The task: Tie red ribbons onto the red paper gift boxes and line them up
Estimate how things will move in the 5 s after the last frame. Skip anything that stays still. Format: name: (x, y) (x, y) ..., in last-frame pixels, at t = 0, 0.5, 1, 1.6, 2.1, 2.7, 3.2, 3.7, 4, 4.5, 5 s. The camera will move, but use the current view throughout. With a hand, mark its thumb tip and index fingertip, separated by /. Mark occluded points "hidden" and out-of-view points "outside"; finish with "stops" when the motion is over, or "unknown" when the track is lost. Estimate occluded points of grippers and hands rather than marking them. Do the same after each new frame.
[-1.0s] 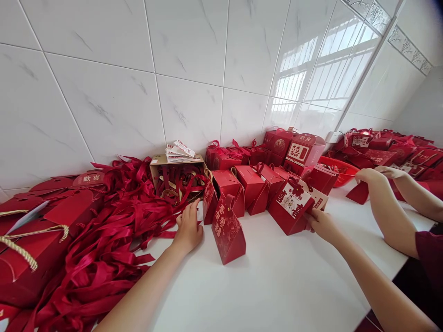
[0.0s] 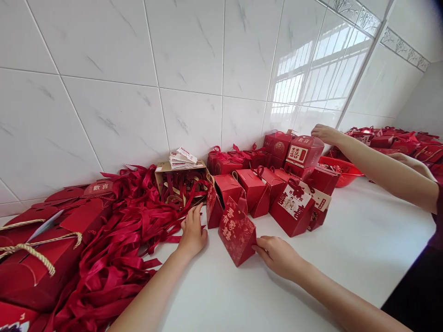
red gift box with gold floral print: (237, 232) (271, 218) (274, 219) (281, 219) stops
short red ribbon strap with gold stud: hidden hidden hidden hidden (193, 233) (193, 233) (194, 230) (194, 225) hidden (262, 273) (236, 287)
left hand: (200, 229)/(203, 204) (200, 229)/(203, 204) (201, 229)/(203, 204) (201, 228)/(203, 204) (186, 223)/(184, 212) (180, 220)/(175, 213) (187, 222)/(183, 216) (187, 204)/(187, 205) (205, 232)/(215, 200) (218, 244)/(204, 187) (223, 251)/(208, 196)
right hand: (256, 244)/(260, 258) (288, 232)/(289, 242) (291, 234)/(290, 242) (277, 257)/(276, 265) (189, 264)/(185, 256) (184, 263)/(182, 247) (184, 262)/(182, 245) (205, 219)/(198, 217) (221, 210)/(211, 223) (226, 239)/(219, 236) (234, 257)/(234, 255)

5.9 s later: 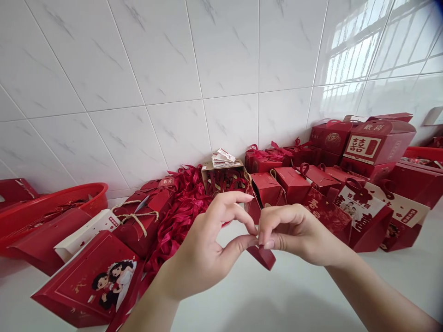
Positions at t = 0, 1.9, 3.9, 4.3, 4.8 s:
red gift box with bride and groom cartoon: (96, 281) (150, 289) (192, 272) (228, 242) (229, 238)
short red ribbon strap with gold stud: hidden hidden hidden (245, 194) (272, 215)
left hand: (253, 234)/(261, 233) (121, 283)/(116, 266) (190, 274)/(191, 262) (225, 228)/(212, 210) (244, 242)/(243, 234)
right hand: (261, 244)/(264, 251) (226, 273)/(217, 227) (193, 180)/(197, 185) (252, 176)/(254, 181) (288, 186)/(290, 202)

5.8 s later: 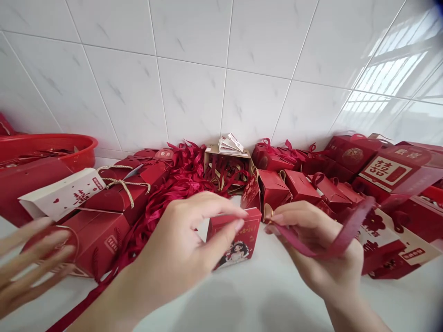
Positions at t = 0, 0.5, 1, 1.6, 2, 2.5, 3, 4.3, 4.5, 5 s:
red gift box with bride and groom cartoon: (235, 240) (237, 236) (270, 236) (271, 236) (275, 236) (243, 230) (243, 230) (261, 220) stops
short red ribbon strap with gold stud: (325, 251) (316, 195) (371, 212) (369, 214) (368, 222) (303, 218) (292, 220) (239, 218) stops
left hand: (240, 220)/(248, 215) (232, 217)/(225, 218) (260, 224)/(243, 232) (258, 232)/(254, 218) (259, 225)/(265, 227) (231, 198)/(234, 201) (239, 208)/(244, 207) (238, 212)/(248, 216) (238, 213)/(251, 215) (235, 213)/(243, 210)
right hand: (276, 232)/(275, 223) (287, 189)/(288, 190) (323, 188)/(324, 193) (326, 191)/(327, 195) (322, 188)/(326, 192) (263, 213)/(263, 213) (257, 216)/(255, 213) (254, 225)/(261, 232) (256, 223)/(263, 231) (260, 225)/(268, 229)

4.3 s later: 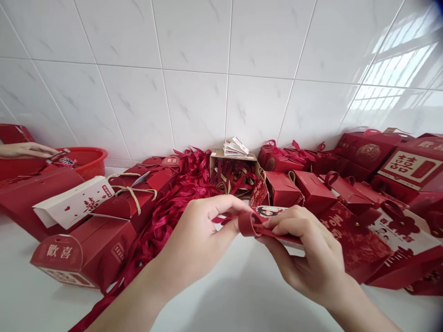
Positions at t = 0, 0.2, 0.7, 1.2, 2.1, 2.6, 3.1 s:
red gift box with bride and groom cartoon: (273, 226) (275, 225) (275, 222) (274, 226) (278, 220) (285, 220) (275, 242)
short red ribbon strap with gold stud: (248, 224) (248, 224) (246, 223) (252, 236) (280, 263) (300, 292) (289, 257)
left hand: (247, 218)/(258, 222) (246, 219)/(261, 221) (244, 219)/(252, 215) (245, 226)/(261, 227) (259, 247)/(298, 252) (261, 254)/(306, 266) (251, 233)/(269, 236)
right hand: (265, 232)/(274, 240) (268, 230)/(277, 239) (272, 231)/(282, 237) (274, 237)/(282, 245) (284, 237)/(290, 251) (297, 253)/(313, 282) (278, 249)/(303, 262)

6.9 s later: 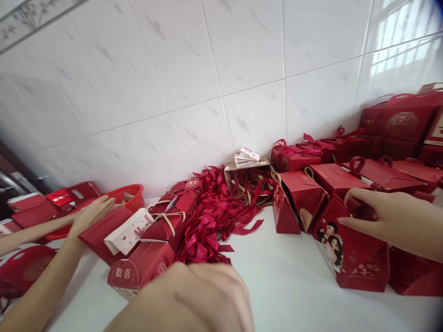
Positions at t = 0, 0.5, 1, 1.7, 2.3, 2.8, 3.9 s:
red cartoon gift box with cream flap: (130, 232) (129, 236) (209, 214) (247, 295) (230, 287) (234, 286) (284, 252)
tan-gold ribbon strap: hidden hidden hidden hidden hidden (229, 190) (287, 222)

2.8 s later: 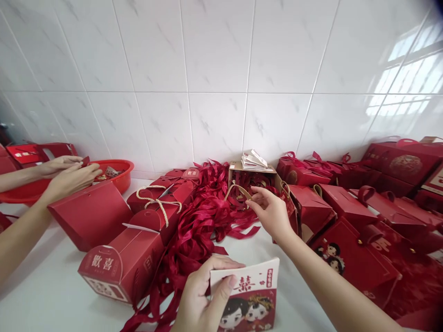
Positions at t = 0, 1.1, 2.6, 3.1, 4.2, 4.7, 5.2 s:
red cartoon gift box with cream flap: (246, 297) (346, 274) (346, 274) (286, 258) (361, 254) (366, 245) (342, 259)
tan-gold ribbon strap: (237, 189) (348, 240) (311, 325) outside (330, 309) (299, 234) (281, 207)
left hand: (235, 273)/(240, 273) (333, 256)/(348, 259) (334, 269)/(325, 295) (276, 243)/(270, 215) (322, 235)/(327, 241) (321, 243)/(290, 175) (282, 203)/(272, 191)
right hand: (248, 201)/(247, 193) (356, 240)/(364, 231) (351, 296)/(336, 318) outside (347, 242)/(361, 243) (366, 219)/(381, 231) (330, 264)/(360, 269)

